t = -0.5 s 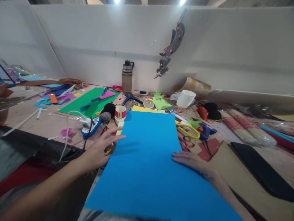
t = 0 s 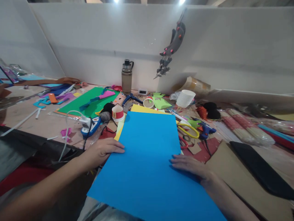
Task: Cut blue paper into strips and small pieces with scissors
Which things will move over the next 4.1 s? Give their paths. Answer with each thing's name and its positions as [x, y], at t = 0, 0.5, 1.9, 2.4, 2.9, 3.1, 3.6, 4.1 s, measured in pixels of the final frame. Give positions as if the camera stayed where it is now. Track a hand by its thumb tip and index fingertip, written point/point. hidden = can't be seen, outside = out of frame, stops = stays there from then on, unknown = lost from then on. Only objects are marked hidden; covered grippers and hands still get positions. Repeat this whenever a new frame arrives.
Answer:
blue paper sheet: [148, 157] [160, 126] [151, 138] [149, 128] [150, 129] [151, 129] [150, 129] [147, 126]
left hand: [118, 154]/[125, 153] [125, 127]/[124, 127] [119, 161]/[129, 149] [126, 147]/[127, 145] [129, 143]/[123, 145] [131, 143]/[124, 142] [128, 148]/[126, 149] [130, 150]/[133, 150]

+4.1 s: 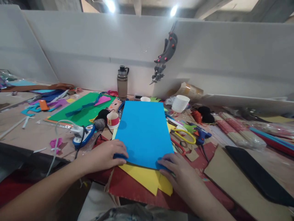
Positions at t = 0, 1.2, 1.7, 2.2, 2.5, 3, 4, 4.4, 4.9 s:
left hand: [126, 161]/[129, 160] [134, 152]/[128, 154] [133, 159]/[130, 161] [133, 157]/[129, 160] [133, 156]/[128, 160] [133, 157]/[127, 158] [128, 159]/[125, 159] [127, 154]/[123, 156] [122, 155]/[120, 155]
right hand: [162, 168]/[157, 164] [161, 154]/[163, 160] [159, 166]/[156, 165] [158, 162]/[156, 165] [154, 158]/[157, 164] [154, 157]/[158, 163] [156, 160]/[156, 163] [156, 159]/[156, 163] [156, 158]/[157, 161]

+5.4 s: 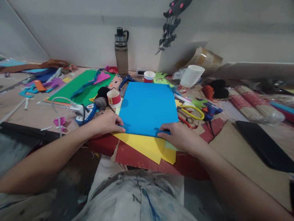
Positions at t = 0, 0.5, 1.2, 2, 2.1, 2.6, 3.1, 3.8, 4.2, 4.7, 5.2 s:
left hand: [125, 130]/[122, 129] [125, 130]/[121, 126] [127, 129]/[122, 129] [127, 129]/[132, 125] [128, 132]/[138, 130] [131, 141]/[141, 136] [129, 141]/[142, 135] [144, 138]/[147, 129] [145, 137]/[146, 134] [144, 136]/[142, 135] [143, 134]/[140, 134]
right hand: [158, 133]/[160, 135] [158, 133]/[160, 133] [155, 132]/[161, 134] [156, 133]/[160, 128] [156, 133]/[160, 126] [145, 144]/[146, 136] [167, 145]/[163, 139] [188, 124]/[184, 123] [182, 117]/[179, 112] [154, 137]/[151, 139] [151, 133]/[152, 134]

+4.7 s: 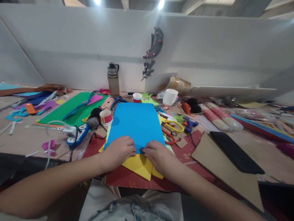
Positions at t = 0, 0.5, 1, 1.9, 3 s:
blue paper sheet: [136, 126] [135, 124] [136, 123] [143, 127] [138, 125]
left hand: [136, 154]/[134, 153] [134, 151]/[132, 152] [131, 146]/[132, 144] [112, 150]/[110, 149] [128, 143]/[127, 144]
right hand: [144, 154]/[143, 156] [142, 150]/[143, 151] [140, 144]/[140, 146] [148, 147]/[145, 147] [154, 139]/[149, 137]

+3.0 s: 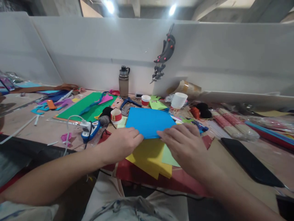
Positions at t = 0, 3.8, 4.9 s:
blue paper sheet: [149, 123] [123, 27] [99, 53]
stack of white paper cups: [179, 101] [172, 102] hidden
left hand: [139, 139]/[137, 140] [90, 64]/[87, 58] [95, 67]/[91, 65]
right hand: [164, 137]/[159, 134] [166, 108]/[174, 100] unknown

